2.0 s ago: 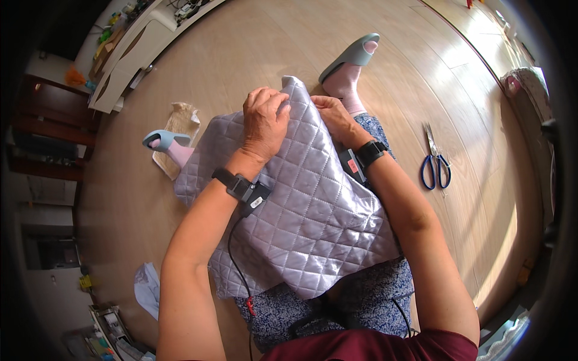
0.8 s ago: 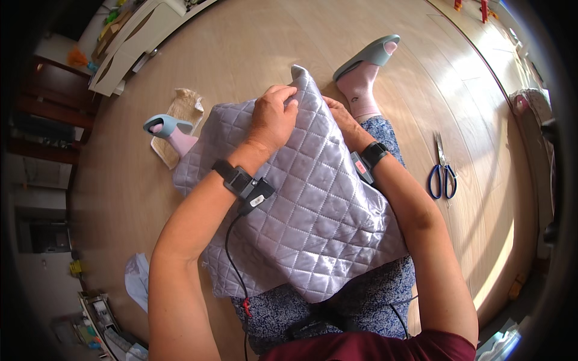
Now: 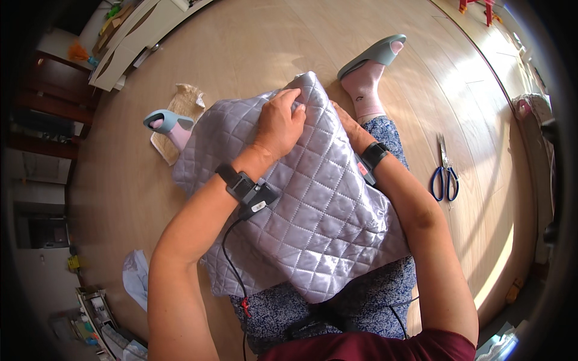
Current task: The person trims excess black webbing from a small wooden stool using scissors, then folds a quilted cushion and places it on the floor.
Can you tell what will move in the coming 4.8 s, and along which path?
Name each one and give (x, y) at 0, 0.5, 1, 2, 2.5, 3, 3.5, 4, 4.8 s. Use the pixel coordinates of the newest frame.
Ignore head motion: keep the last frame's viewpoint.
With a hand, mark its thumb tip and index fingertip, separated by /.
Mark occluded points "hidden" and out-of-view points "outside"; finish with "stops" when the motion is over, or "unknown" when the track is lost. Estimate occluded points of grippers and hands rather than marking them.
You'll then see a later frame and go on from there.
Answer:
silver-lilac quilted cushion cover: (296, 188) (296, 188) (295, 189) (274, 194) (268, 195) (268, 207) (268, 202) (267, 205) (259, 199)
left hand: (302, 105)/(298, 90) (301, 106)/(298, 92) (301, 110)/(300, 94) (286, 283)/(291, 278) (320, 280)/(326, 277) (340, 257)/(346, 250) (339, 235)/(343, 227) (300, 268)/(306, 262) (276, 237)/(256, 215)
right hand: (307, 126)/(301, 113) (326, 92)/(305, 103) (315, 84)/(305, 105) (394, 191)/(388, 185) (352, 177)/(351, 178) (348, 191)/(337, 191) (342, 190)/(332, 193) (343, 190)/(334, 192) (358, 186)/(346, 188)

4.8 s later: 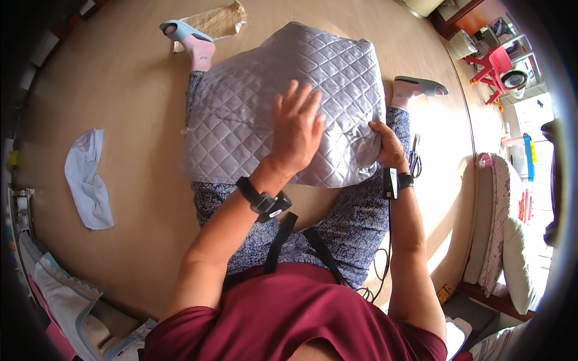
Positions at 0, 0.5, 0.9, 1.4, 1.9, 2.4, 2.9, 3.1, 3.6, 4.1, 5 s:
silver-lilac quilted cushion cover: (284, 104) (290, 105) (296, 102) (315, 106) (329, 104) (329, 106) (330, 106) (331, 106) (334, 104) (336, 107) (338, 109)
left hand: (323, 118)/(318, 94) (329, 111)/(317, 79) (307, 111)/(289, 95) (313, 107)/(307, 111) (321, 111)/(317, 107) (318, 116)/(316, 107) (318, 116)/(315, 107) (318, 116)/(315, 109) (318, 114)/(314, 107) (316, 111)/(313, 108) (309, 105)/(307, 104)
right hand: (372, 123)/(360, 123) (372, 123)/(360, 121) (370, 121)/(361, 120) (368, 121)/(358, 121) (367, 121)/(356, 120) (368, 120)/(356, 121) (368, 121)/(355, 121) (367, 121)/(356, 121) (370, 135)/(366, 126) (331, 215)/(325, 196) (300, 169)/(297, 164)

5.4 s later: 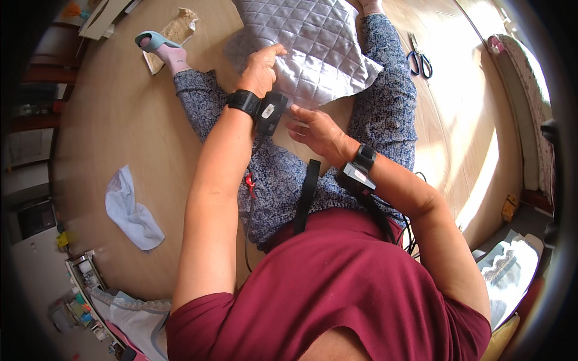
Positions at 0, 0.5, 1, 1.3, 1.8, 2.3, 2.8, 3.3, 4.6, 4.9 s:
left hand: (281, 48)/(282, 52) (282, 47)/(283, 52) (282, 49)/(279, 50) (284, 50)/(281, 51) (281, 49)/(281, 53) (282, 46)/(284, 52) (301, 87)/(303, 89) (303, 84)/(305, 87) (302, 75)/(302, 79) (317, 106)/(304, 79)
right hand: (294, 108)/(290, 113) (295, 111)/(294, 112) (303, 97)/(299, 104) (309, 91)/(301, 86) (303, 94)/(303, 91) (306, 92)/(306, 90) (304, 93)/(306, 92) (315, 103)/(309, 106) (314, 96)/(316, 90) (310, 85)/(313, 84)

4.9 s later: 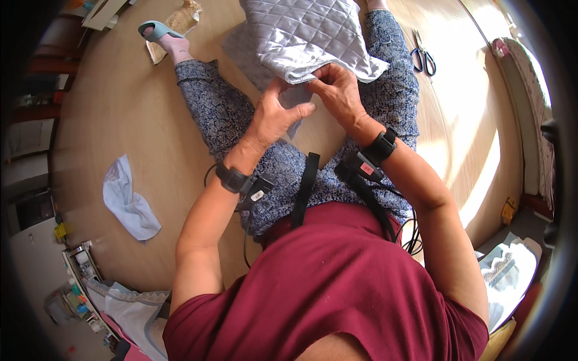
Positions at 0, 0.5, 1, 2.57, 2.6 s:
silver-lilac quilted cushion cover: (303, 38) (292, 19) (286, 8) (163, 137) (161, 139)
left hand: (314, 103)/(302, 76) (301, 69)/(293, 63) (227, 43)/(221, 42) (102, 171)/(100, 171) (101, 167)/(98, 168)
right hand: (308, 82)/(312, 81) (299, 65)/(302, 62) (387, 44)/(383, 38) (110, 56)/(97, 39) (112, 54)/(96, 35)

